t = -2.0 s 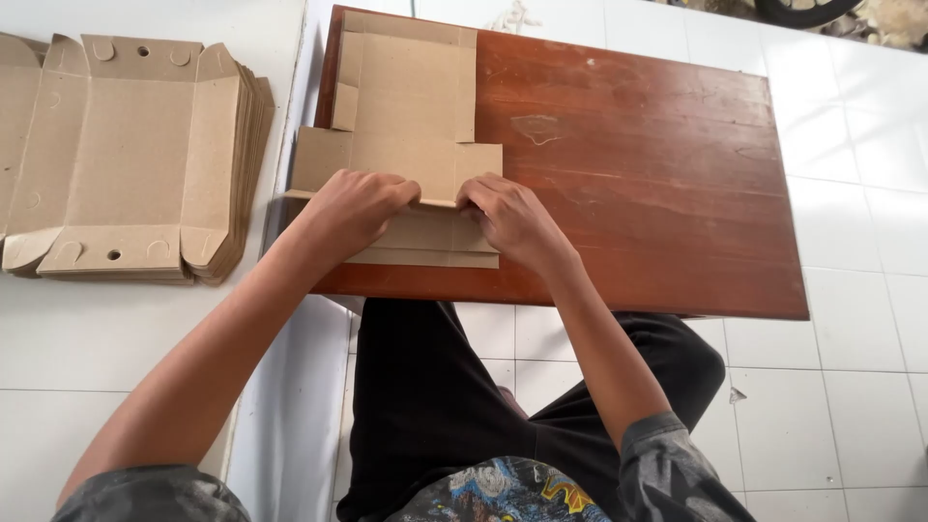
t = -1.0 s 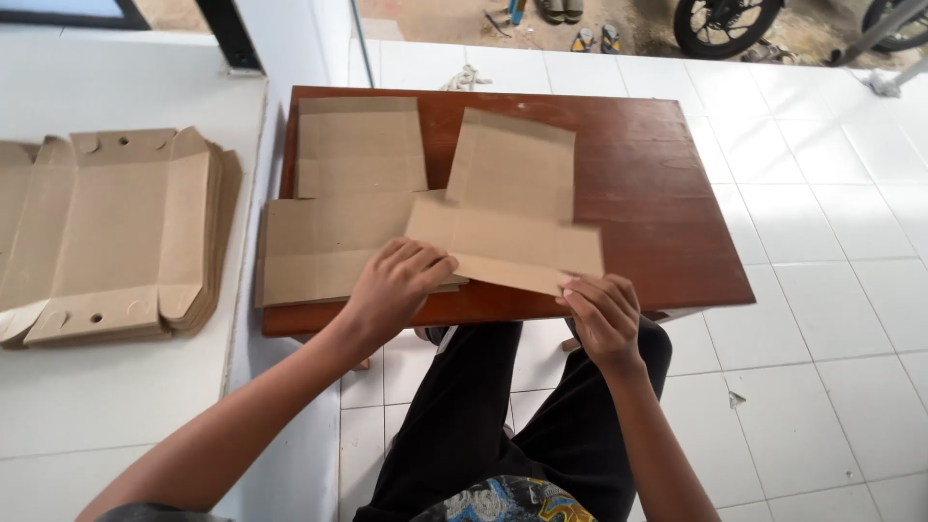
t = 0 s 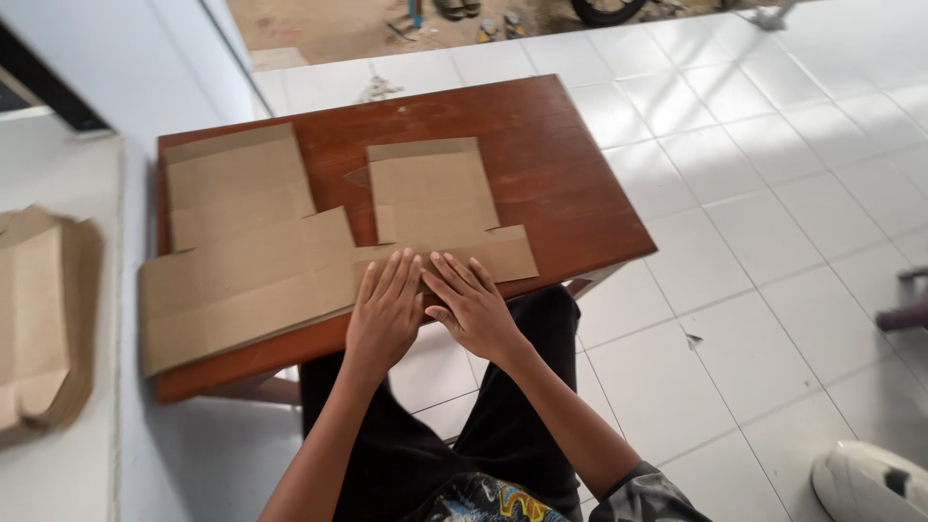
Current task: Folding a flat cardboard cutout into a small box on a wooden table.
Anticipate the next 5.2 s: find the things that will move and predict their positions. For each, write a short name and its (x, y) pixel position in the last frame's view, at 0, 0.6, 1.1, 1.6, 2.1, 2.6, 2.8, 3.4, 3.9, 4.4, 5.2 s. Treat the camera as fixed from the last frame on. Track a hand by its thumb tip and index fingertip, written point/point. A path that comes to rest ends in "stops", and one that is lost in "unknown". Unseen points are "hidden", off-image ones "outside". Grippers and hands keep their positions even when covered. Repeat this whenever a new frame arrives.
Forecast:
brown cardboard box cutout: (435, 225) (445, 217) (433, 217) (444, 238) (435, 210) (436, 201) (436, 198) (436, 196) (429, 205) (423, 211) (429, 221)
left hand: (418, 297)/(419, 260) (410, 297)/(419, 258) (437, 288)/(419, 246) (420, 337)/(421, 287) (383, 252)/(364, 205) (385, 254)/(388, 234) (384, 253)/(387, 234) (385, 255)/(390, 236) (398, 258)/(391, 238) (388, 171)/(383, 141) (381, 169)/(370, 139)
right hand: (423, 312)/(419, 271) (417, 302)/(416, 260) (462, 275)/(464, 233) (481, 311)/(454, 291) (482, 224)/(472, 201) (393, 265)/(389, 223) (407, 253)/(404, 215) (398, 245)/(399, 208) (463, 222)/(470, 184) (454, 254)/(462, 182) (456, 287)/(451, 238)

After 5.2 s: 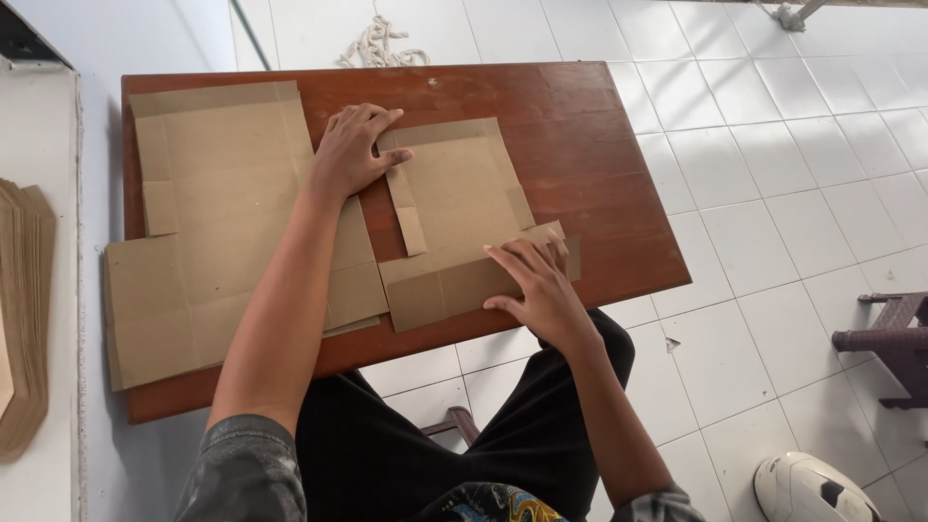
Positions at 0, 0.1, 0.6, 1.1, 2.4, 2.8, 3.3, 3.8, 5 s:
brown cardboard box cutout: (461, 225) (458, 209) (458, 218) (455, 231) (453, 234) (456, 233) (458, 230) (457, 233) (441, 202)
left hand: (410, 155)/(399, 115) (405, 154)/(397, 113) (397, 142)/(381, 93) (404, 151)/(401, 106) (395, 140)/(391, 138) (395, 139)/(388, 140) (395, 134)/(382, 126) (396, 133)/(387, 124) (375, 133)/(410, 125)
right hand: (486, 306)/(486, 250) (484, 282)/(486, 260) (460, 358)/(465, 297) (424, 151)/(421, 114) (398, 158)/(413, 115) (438, 136)/(452, 104) (393, 163)/(401, 123) (449, 128)/(452, 109) (462, 151)/(450, 139)

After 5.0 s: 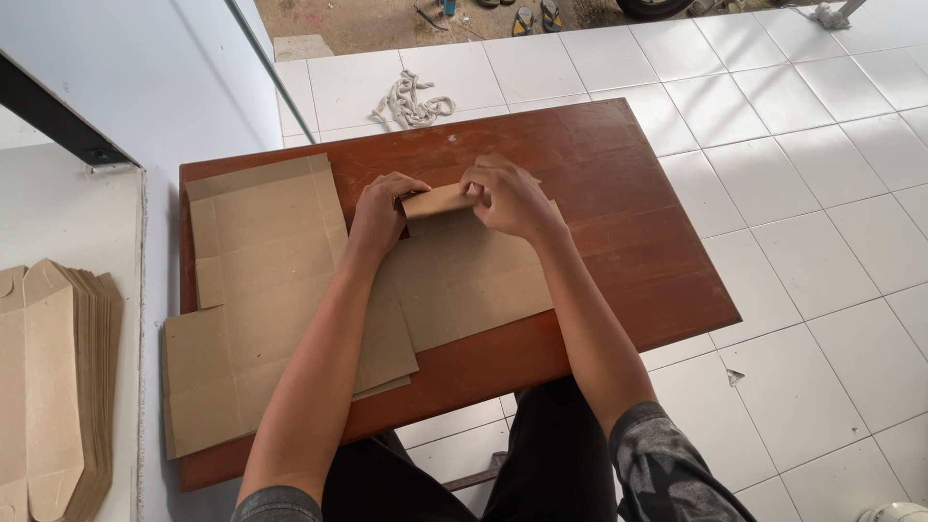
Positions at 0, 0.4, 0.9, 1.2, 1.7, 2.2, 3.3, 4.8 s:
left hand: (398, 198)/(430, 187) (396, 185)/(424, 174) (450, 223)/(447, 190) (462, 244)/(442, 184) (461, 239)/(431, 179) (460, 246)/(429, 179) (459, 246)/(426, 179) (446, 249)/(438, 188)
right hand: (481, 207)/(469, 197) (485, 218)/(468, 202) (459, 227)/(446, 210) (431, 209)/(430, 170) (469, 178)/(481, 148) (457, 187)/(471, 150) (469, 200)/(489, 161) (474, 232)/(455, 175)

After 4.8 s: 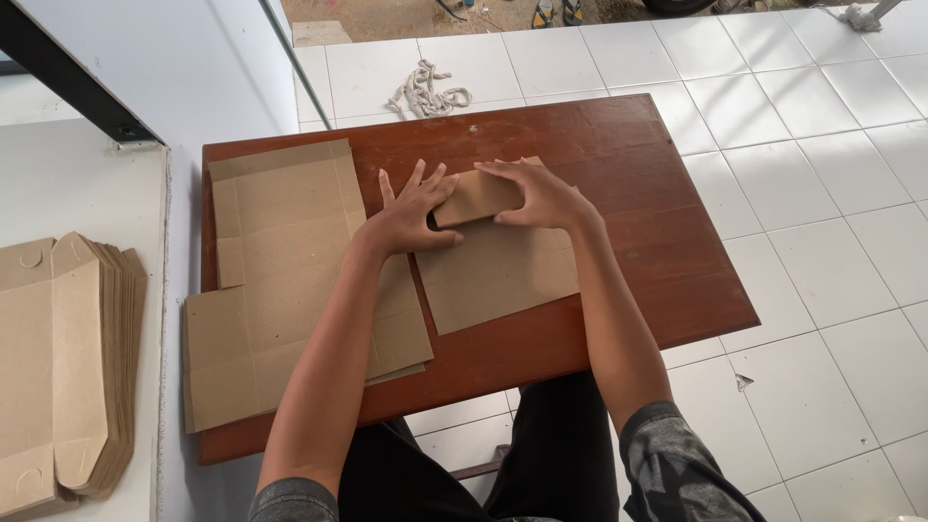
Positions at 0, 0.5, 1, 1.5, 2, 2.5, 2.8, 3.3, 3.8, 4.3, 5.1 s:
brown cardboard box cutout: (490, 244) (489, 243) (487, 237) (493, 229) (514, 210) (515, 214) (520, 208) (517, 209) (505, 217) (519, 212) (492, 199)
left hand: (466, 239)/(459, 178) (436, 171)/(442, 172) (428, 170)/(405, 138) (419, 155)/(414, 128) (461, 194)/(434, 202) (450, 254)/(447, 169) (459, 263)/(460, 187) (447, 271)/(455, 188) (465, 240)/(445, 216) (446, 217)/(459, 199) (415, 221)/(434, 194)
right hand: (495, 223)/(478, 166) (506, 159)/(503, 134) (494, 158)/(497, 142) (535, 137)/(588, 105) (579, 135)/(584, 124) (561, 141)/(561, 126) (569, 136)/(570, 120) (565, 139)/(565, 124) (552, 145)/(548, 129) (454, 221)/(458, 231) (474, 281)/(478, 271)

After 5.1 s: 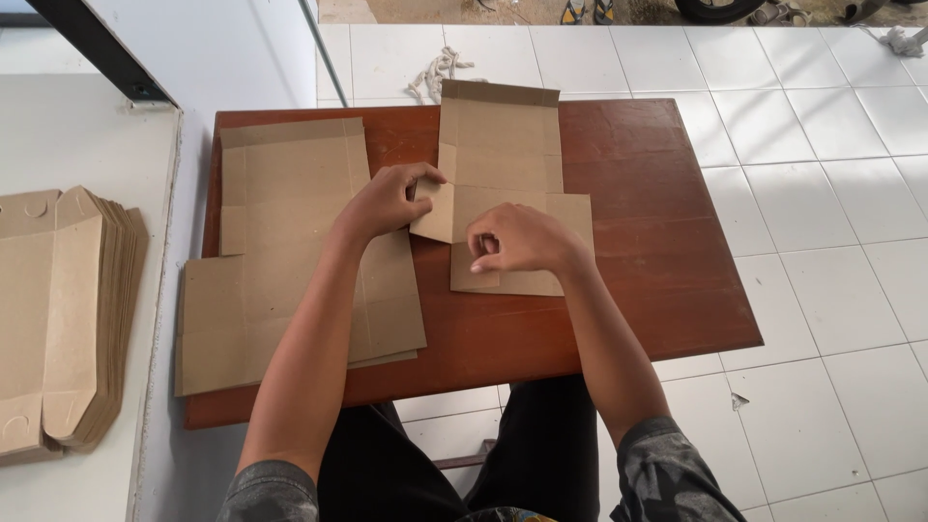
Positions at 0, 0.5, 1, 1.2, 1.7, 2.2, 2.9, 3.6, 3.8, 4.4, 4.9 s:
brown cardboard box cutout: (502, 191) (484, 176) (486, 174) (488, 173) (487, 172) (488, 172) (487, 171) (485, 179) (486, 182) (495, 172) (495, 172)
left hand: (422, 207)/(444, 181) (424, 194)/(438, 176) (494, 276)/(492, 203) (487, 242)/(483, 189) (479, 246)/(483, 195) (474, 226)/(480, 191) (478, 253)/(481, 199) (443, 197)/(412, 185) (444, 189)/(413, 194) (482, 233)/(487, 203) (485, 230)/(488, 203)
right hand: (475, 273)/(480, 263) (492, 249)/(498, 226) (499, 242)/(506, 222) (497, 243)/(503, 226) (486, 247)/(498, 236) (485, 254)/(497, 242) (486, 249)/(492, 244) (483, 256)/(495, 244) (479, 253)/(497, 250) (520, 224)/(526, 221) (476, 176)/(480, 158)

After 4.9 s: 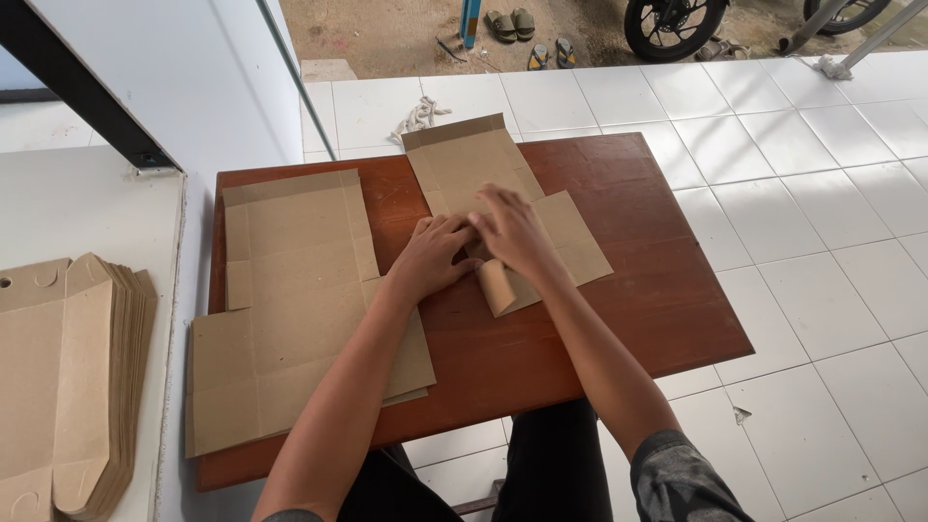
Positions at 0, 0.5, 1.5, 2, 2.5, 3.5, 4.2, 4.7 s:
left hand: (481, 265)/(482, 240) (497, 256)/(496, 251) (476, 269)/(445, 216) (478, 284)/(433, 205) (479, 285)/(428, 204) (479, 286)/(429, 206) (481, 286)/(434, 200) (499, 286)/(471, 219)
right hand: (469, 216)/(471, 199) (498, 188)/(488, 209) (439, 231)/(443, 205) (449, 232)/(453, 198) (461, 226)/(474, 189) (447, 222)/(477, 174) (459, 212)/(468, 188) (476, 194)/(460, 180)

